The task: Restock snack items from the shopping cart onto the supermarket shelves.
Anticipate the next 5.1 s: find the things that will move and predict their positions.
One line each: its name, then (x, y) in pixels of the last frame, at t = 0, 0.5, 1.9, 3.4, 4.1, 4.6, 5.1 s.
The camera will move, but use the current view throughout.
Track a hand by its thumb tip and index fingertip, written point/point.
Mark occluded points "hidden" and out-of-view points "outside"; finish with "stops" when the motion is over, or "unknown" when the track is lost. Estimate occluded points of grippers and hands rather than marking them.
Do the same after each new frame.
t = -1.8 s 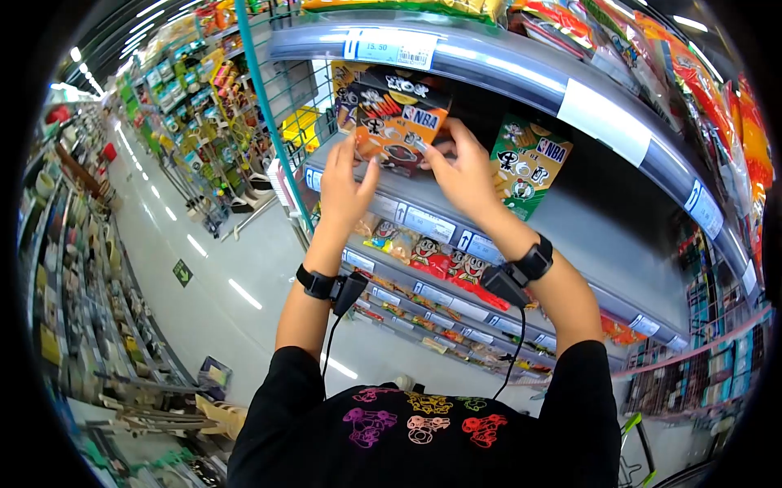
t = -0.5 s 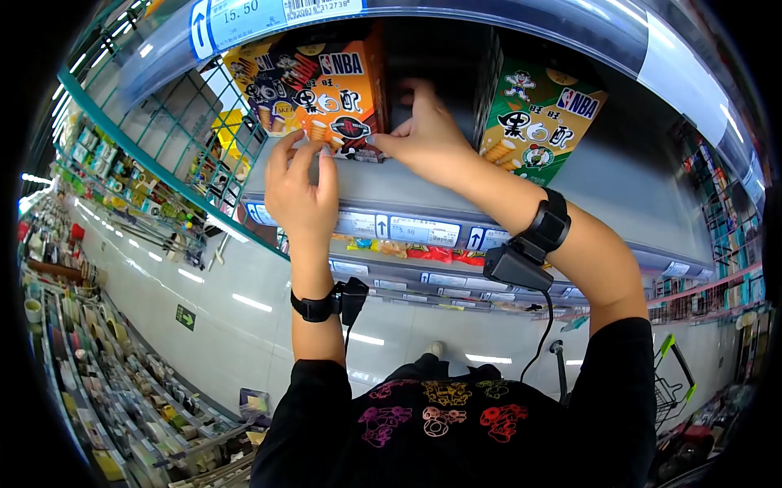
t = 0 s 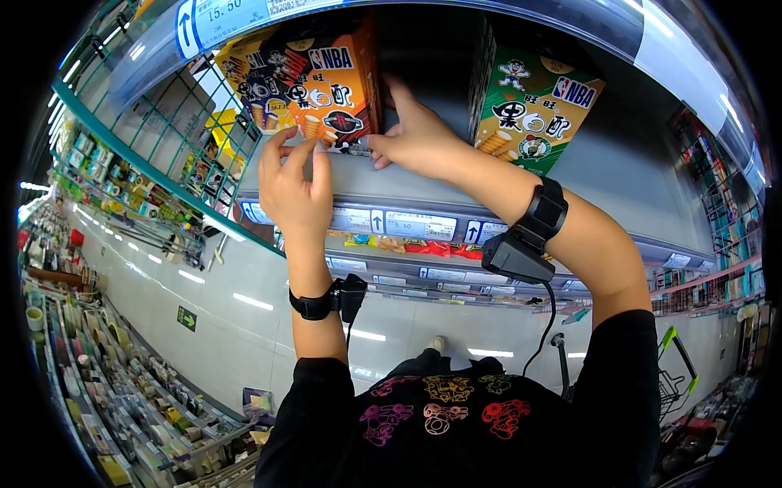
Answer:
right hand: (369, 141)/(386, 78) (370, 143)/(387, 77) (370, 144)/(385, 77) (364, 147)/(384, 81) (366, 146)/(382, 76) (364, 147)/(381, 75) (359, 125)/(390, 55)

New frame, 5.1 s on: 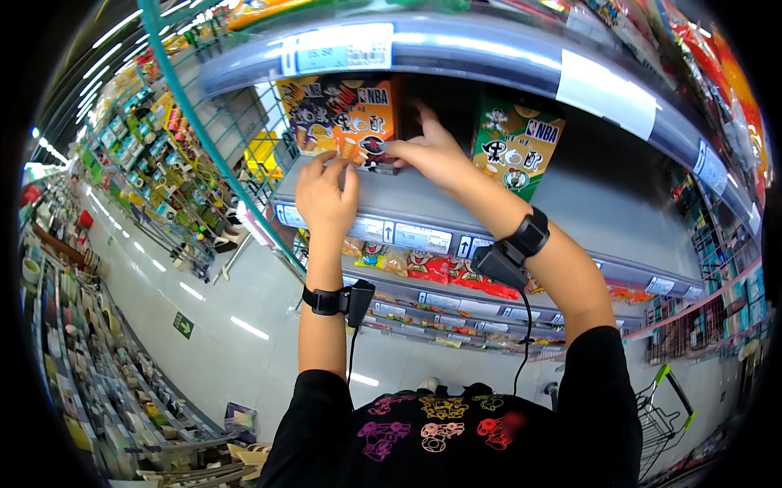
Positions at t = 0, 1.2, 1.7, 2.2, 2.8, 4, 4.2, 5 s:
left hand: (350, 169)/(346, 162) (592, 413)/(601, 410) (589, 474)/(591, 475) outside outside outside outside outside
right hand: (385, 151)/(411, 103) (568, 438)/(580, 433) (569, 486)/(576, 486) outside outside outside outside outside

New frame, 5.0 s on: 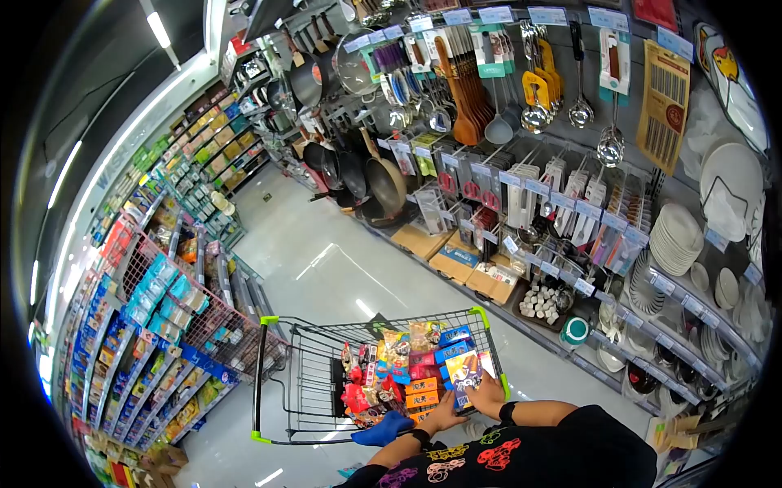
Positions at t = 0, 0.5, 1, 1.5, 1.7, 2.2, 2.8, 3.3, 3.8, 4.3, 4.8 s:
yellow and purple NBA wafer roll box: (466, 377) (455, 380) (412, 415) outside hidden hidden hidden hidden hidden hidden hidden
left hand: (467, 419)/(452, 389) (471, 423)/(439, 390) (436, 456)/(412, 441) outside unknown
right hand: (468, 389)/(484, 369) (469, 385)/(473, 369) (426, 412)/(417, 404) outside unknown

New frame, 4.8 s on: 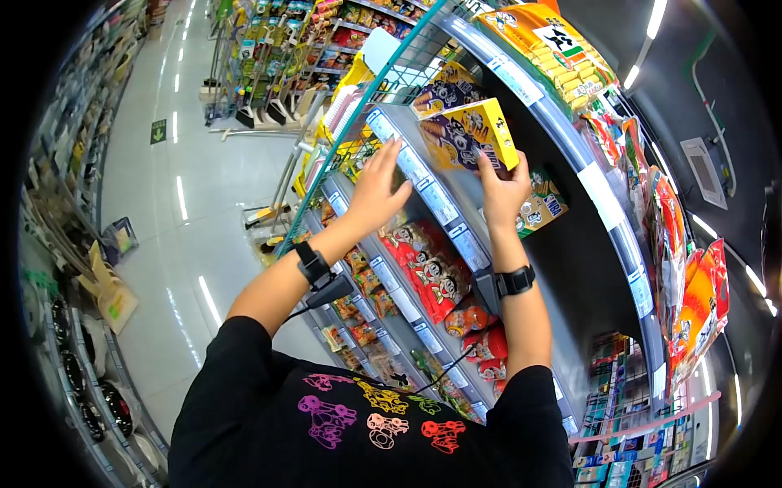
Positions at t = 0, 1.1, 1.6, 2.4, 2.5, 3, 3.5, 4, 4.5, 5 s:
yellow and purple NBA wafer roll box: (469, 137) (441, 86) (435, 96) (430, 112) (431, 110) (442, 90) (447, 86) (450, 87) (474, 101) hidden
left hand: (408, 182)/(400, 140) (434, 116)/(421, 76) (429, 117)/(422, 101) (427, 119)/(422, 120) (427, 121)/(423, 119) (425, 120)/(424, 112) (426, 121)/(425, 110) (426, 119)/(424, 106) (431, 236)/(445, 220) (427, 408)/(451, 404)
right hand: (480, 154)/(495, 150) (451, 106)/(459, 107) (435, 115)/(439, 116) (434, 120)/(438, 124) (433, 121)/(436, 125) (434, 122)/(433, 127) (435, 121)/(436, 123) (433, 122)/(438, 123) (441, 286)/(479, 255) (396, 466)/(399, 464)

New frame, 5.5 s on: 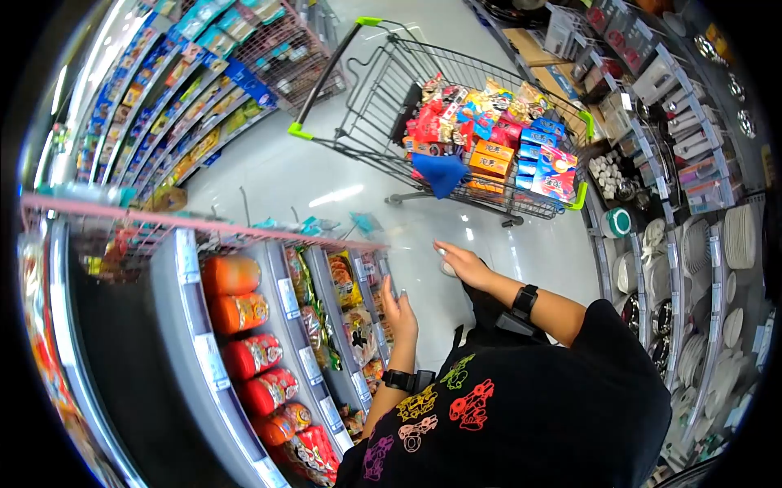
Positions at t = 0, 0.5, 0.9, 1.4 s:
left hand: (401, 294)/(389, 276) (476, 179)/(475, 163) (522, 179)/(518, 174) (528, 183)/(526, 187)
right hand: (445, 256)/(436, 243) (515, 201)/(522, 180) (548, 186)/(565, 174) (544, 188)/(576, 176)

